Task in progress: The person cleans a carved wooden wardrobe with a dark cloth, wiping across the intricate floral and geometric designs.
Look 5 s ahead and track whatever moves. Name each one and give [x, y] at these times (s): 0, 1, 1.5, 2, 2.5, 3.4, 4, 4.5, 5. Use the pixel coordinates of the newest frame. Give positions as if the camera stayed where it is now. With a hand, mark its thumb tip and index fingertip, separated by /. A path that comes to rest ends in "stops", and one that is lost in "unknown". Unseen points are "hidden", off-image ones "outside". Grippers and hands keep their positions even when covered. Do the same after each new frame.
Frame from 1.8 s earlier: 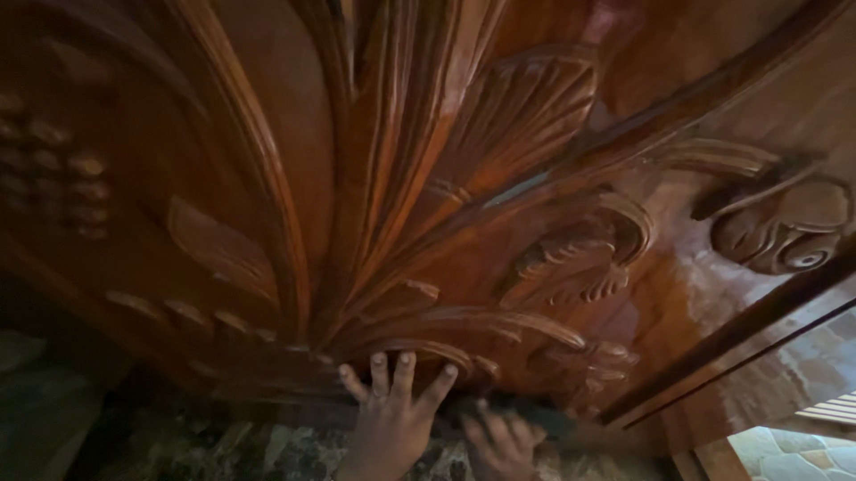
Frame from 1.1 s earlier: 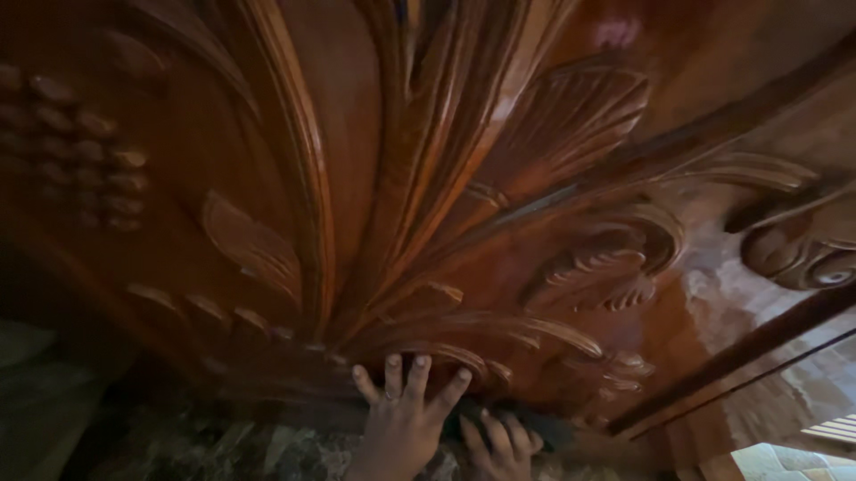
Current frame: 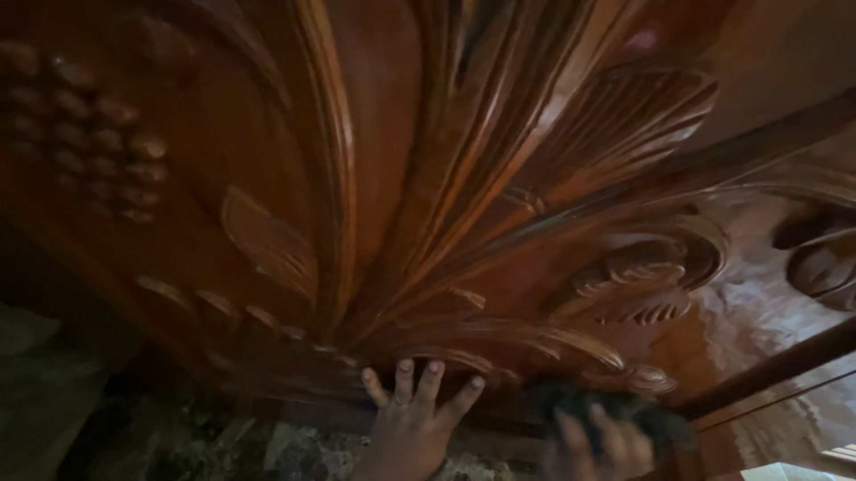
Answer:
dark green cloth: [605, 413] [543, 406] [547, 403] [566, 356] [624, 328] [501, 377] [504, 373] [524, 362] [526, 360]
left hand: [438, 400]/[477, 380] [467, 414]/[487, 382] [467, 396]/[474, 360] [479, 404]/[470, 358] [486, 413]/[459, 364] [482, 407]/[455, 373] [485, 401]/[472, 365] [485, 407]/[475, 363] [481, 399]/[476, 366]
right hand: [563, 425]/[565, 417] [507, 410]/[506, 406] [509, 404]/[501, 403] [516, 386]/[527, 370] [542, 379]/[551, 358] [470, 396]/[466, 384] [475, 392]/[478, 381] [510, 376]/[517, 364] [495, 364]/[497, 357]

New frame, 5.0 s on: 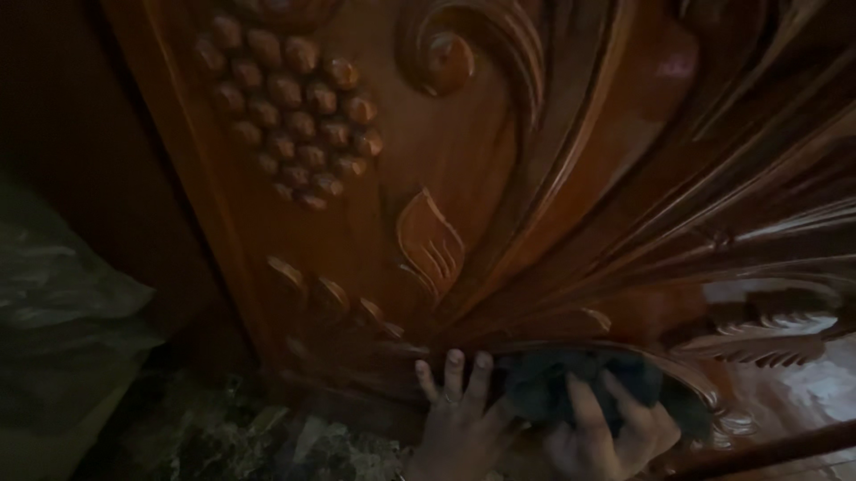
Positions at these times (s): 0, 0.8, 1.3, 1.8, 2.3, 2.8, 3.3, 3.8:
dark green cloth: [598, 389] [685, 411] [666, 416] [654, 439] [666, 445] [710, 453] [719, 452] [702, 448]
left hand: [524, 420]/[527, 386] [534, 430]/[536, 382] [535, 431]/[539, 383] [530, 429]/[544, 382] [540, 440]/[546, 385] stops
right hand: [564, 387]/[568, 381] [625, 399]/[654, 403] [636, 416]/[656, 412] [638, 443]/[638, 433] [645, 445]/[659, 446] [661, 465]/[677, 450] [695, 465]/[719, 450] [658, 479]/[680, 451]

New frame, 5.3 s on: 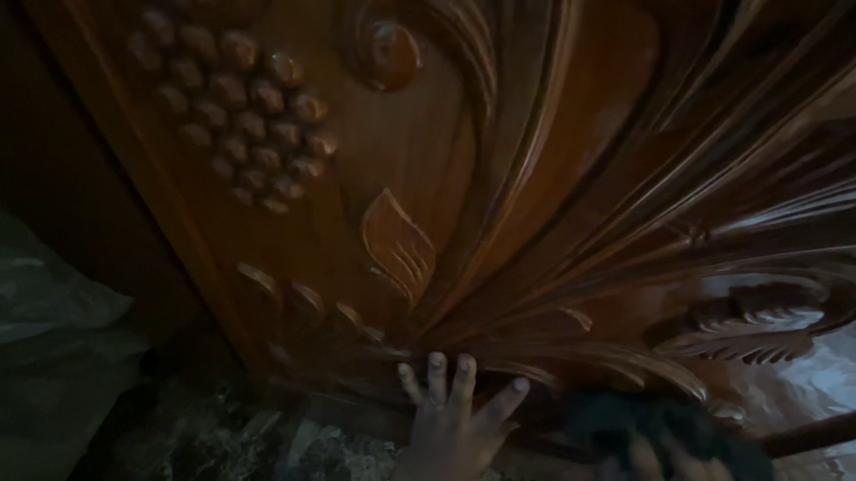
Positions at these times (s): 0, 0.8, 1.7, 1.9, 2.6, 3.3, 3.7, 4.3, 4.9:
dark green cloth: [658, 429] [645, 432] [642, 427] [656, 425] [638, 423] [620, 427] [598, 426] [568, 398] [720, 396]
left hand: [522, 428]/[521, 382] [520, 429]/[520, 383] [518, 425]/[518, 381] [523, 431]/[523, 384] [519, 426]/[517, 380] [513, 423]/[518, 385] [510, 416]/[516, 380] [507, 425]/[492, 376] [611, 427]/[600, 334]
right hand: [621, 431]/[641, 410] [605, 434]/[624, 415] [581, 436]/[600, 419] [597, 434]/[616, 416] [598, 439]/[614, 426] [595, 429]/[601, 418] [584, 427]/[586, 420] [533, 412]/[534, 394] [672, 372]/[703, 375]

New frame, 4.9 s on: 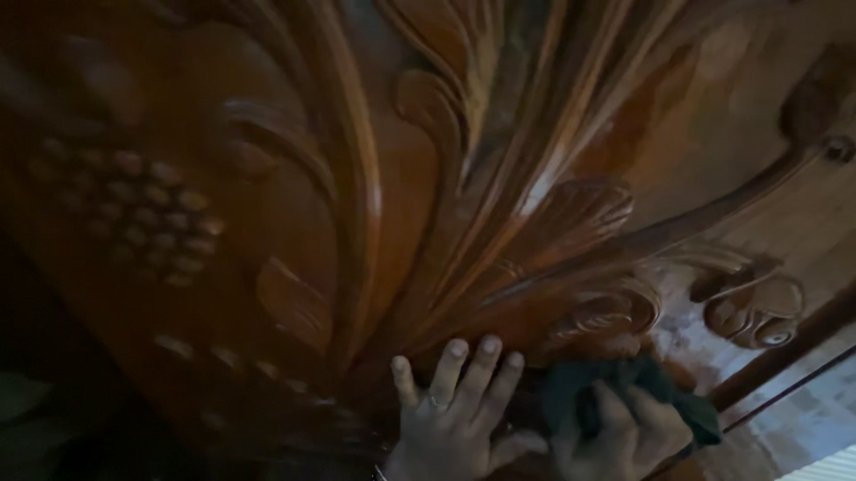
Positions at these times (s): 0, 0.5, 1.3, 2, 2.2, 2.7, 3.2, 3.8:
dark green cloth: [626, 397] [669, 401] [654, 463] [683, 436] [764, 366] [709, 381] [748, 328] [724, 304]
left hand: [536, 444]/[512, 358] [527, 425]/[506, 367] [607, 433]/[605, 391] [590, 426]/[589, 412] [597, 433]/[587, 416] [598, 425]/[587, 414] [636, 272]/[645, 194] [590, 266]/[620, 206]
right hand: [585, 381]/[610, 380] [629, 405]/[647, 399] [627, 472]/[641, 464] [657, 442]/[677, 423] [729, 387]/[757, 365] [672, 398]/[690, 362] [686, 334]/[714, 300] [648, 301]/[672, 280]

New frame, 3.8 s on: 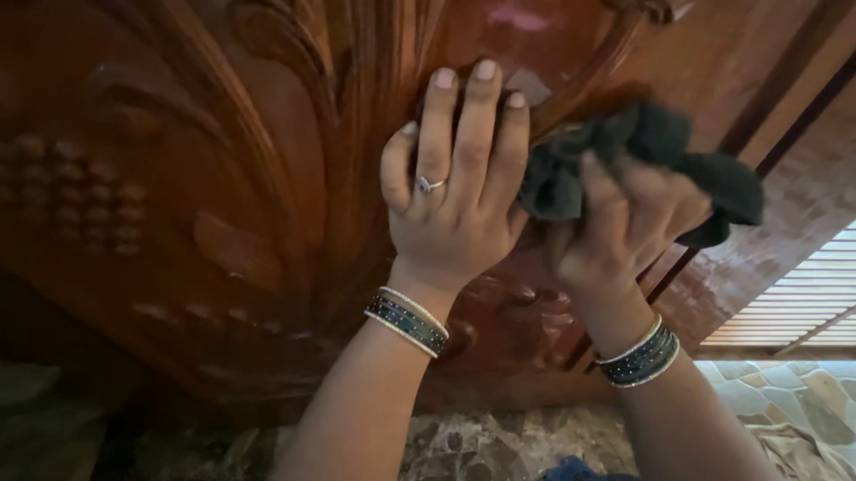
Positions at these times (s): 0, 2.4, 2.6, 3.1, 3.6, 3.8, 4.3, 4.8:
dark green cloth: [637, 171] outside outside [617, 48] outside [545, 16] outside outside
left hand: [493, 163]/[508, 92] [508, 142]/[498, 133] [512, 146]/[500, 130] [418, 60]/outside [420, 67]/outside [390, 47]/outside [294, 84]/outside [304, 100]/[220, 26]
right hand: [570, 188]/[586, 160] outside outside [525, 112]/[550, 79] outside [455, 49]/[453, 28] outside outside

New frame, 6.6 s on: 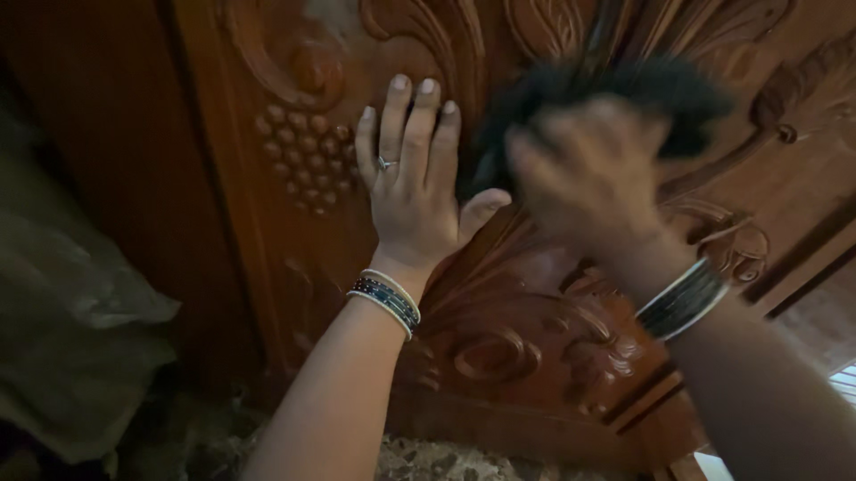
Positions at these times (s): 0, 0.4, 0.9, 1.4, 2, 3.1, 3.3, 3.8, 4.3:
dark green cloth: [593, 116] [586, 158] [677, 152] [668, 246] [644, 312] [677, 325] [635, 321] [645, 322] [661, 331]
left hand: [503, 194]/[449, 102] [504, 186]/[451, 99] [502, 178]/[445, 97] [513, 171]/[453, 98] [540, 303]/[530, 259] [581, 321]/[563, 280] [587, 329]/[564, 282] stops
right hand: [540, 162]/[525, 137] [533, 209]/[524, 186] [620, 188]/[620, 163] [603, 274]/[611, 254] [609, 320]/[618, 314] [645, 348]/[661, 317] [602, 340]/[615, 317] [613, 337]/[619, 319] [626, 335]/[642, 319]

